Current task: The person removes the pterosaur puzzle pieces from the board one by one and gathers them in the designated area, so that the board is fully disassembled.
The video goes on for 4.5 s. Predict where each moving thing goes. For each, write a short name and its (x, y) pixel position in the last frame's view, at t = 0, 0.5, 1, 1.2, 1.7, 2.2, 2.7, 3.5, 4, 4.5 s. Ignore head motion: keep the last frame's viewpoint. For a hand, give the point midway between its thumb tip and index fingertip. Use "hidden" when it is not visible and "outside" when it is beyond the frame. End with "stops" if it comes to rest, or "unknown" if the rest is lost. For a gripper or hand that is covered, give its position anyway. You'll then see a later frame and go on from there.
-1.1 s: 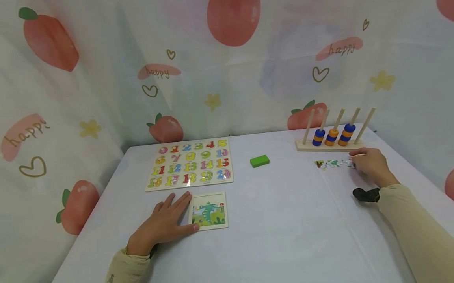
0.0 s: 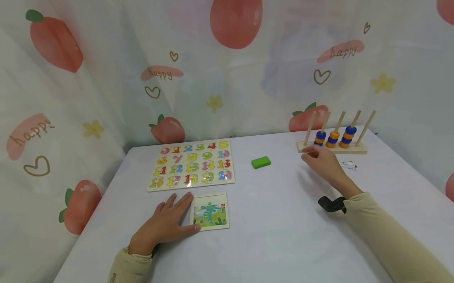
right hand: (309, 153) (289, 158) (269, 166) (260, 170) (236, 183) (221, 192) (212, 201) (211, 209) (210, 207) (209, 205)

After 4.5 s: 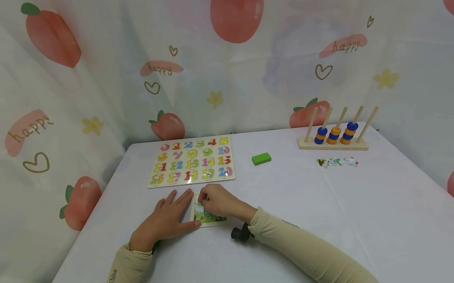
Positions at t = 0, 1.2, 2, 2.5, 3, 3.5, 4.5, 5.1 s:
pale blue jigsaw piece: (199, 208) (204, 204) (224, 192) (242, 184) (263, 175) (283, 170) (316, 168) (328, 170)
right hand: (210, 202) (214, 198) (235, 186) (251, 178) (272, 170) (291, 165) (325, 163) (339, 164)

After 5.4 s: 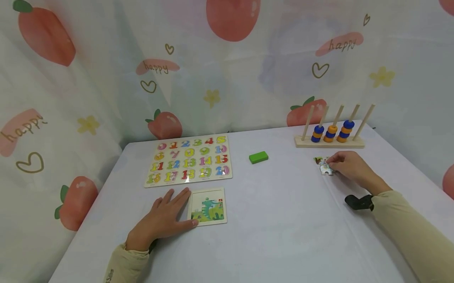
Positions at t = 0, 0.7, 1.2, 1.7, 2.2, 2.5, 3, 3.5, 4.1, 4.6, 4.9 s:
right hand: (338, 164) (334, 161) (321, 160) (300, 163) (281, 168) (271, 171) (253, 178) (236, 185) (221, 192) (217, 198) (217, 200)

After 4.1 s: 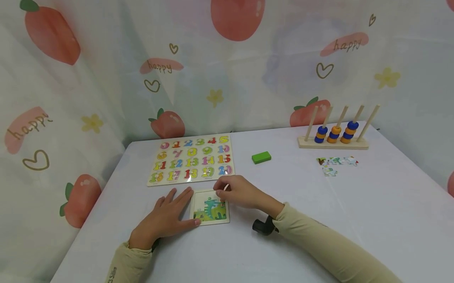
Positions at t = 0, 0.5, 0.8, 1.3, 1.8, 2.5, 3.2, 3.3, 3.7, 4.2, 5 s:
teal pterosaur body jigsaw piece: (210, 205) (210, 205) (210, 205) (210, 205) (209, 204) (216, 200) (233, 194) (237, 193) (245, 190) (258, 186) (281, 174)
right hand: (224, 192) (220, 197) (219, 199) (217, 199) (216, 196) (225, 191) (243, 185) (245, 184) (254, 181) (266, 176) (289, 166)

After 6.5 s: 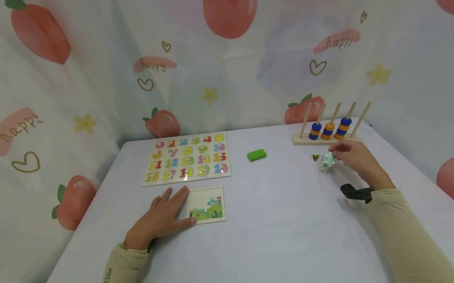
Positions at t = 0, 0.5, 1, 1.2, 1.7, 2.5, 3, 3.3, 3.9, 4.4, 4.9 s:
teal pterosaur body jigsaw piece: (328, 160) (339, 167) stops
right hand: (339, 151) (349, 159) (346, 160) (345, 160) (344, 153) (312, 150) (286, 160) (271, 168) (244, 178) (226, 194) (222, 204)

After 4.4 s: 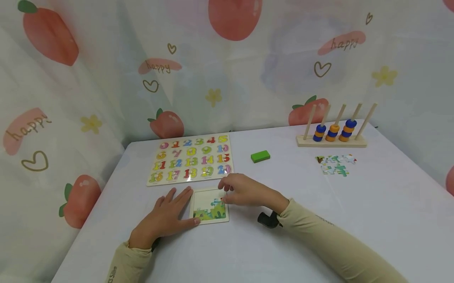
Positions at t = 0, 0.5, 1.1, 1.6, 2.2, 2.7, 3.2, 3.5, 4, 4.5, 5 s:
blue-green jigsaw piece with red spot: (219, 203) (219, 203) (219, 203) (218, 203) (219, 202) (218, 202) (220, 201) (227, 197) (242, 190) (256, 186) (271, 182)
right hand: (229, 195) (225, 205) (226, 201) (224, 198) (225, 197) (224, 197) (228, 194) (236, 192) (249, 185) (263, 180) (277, 176)

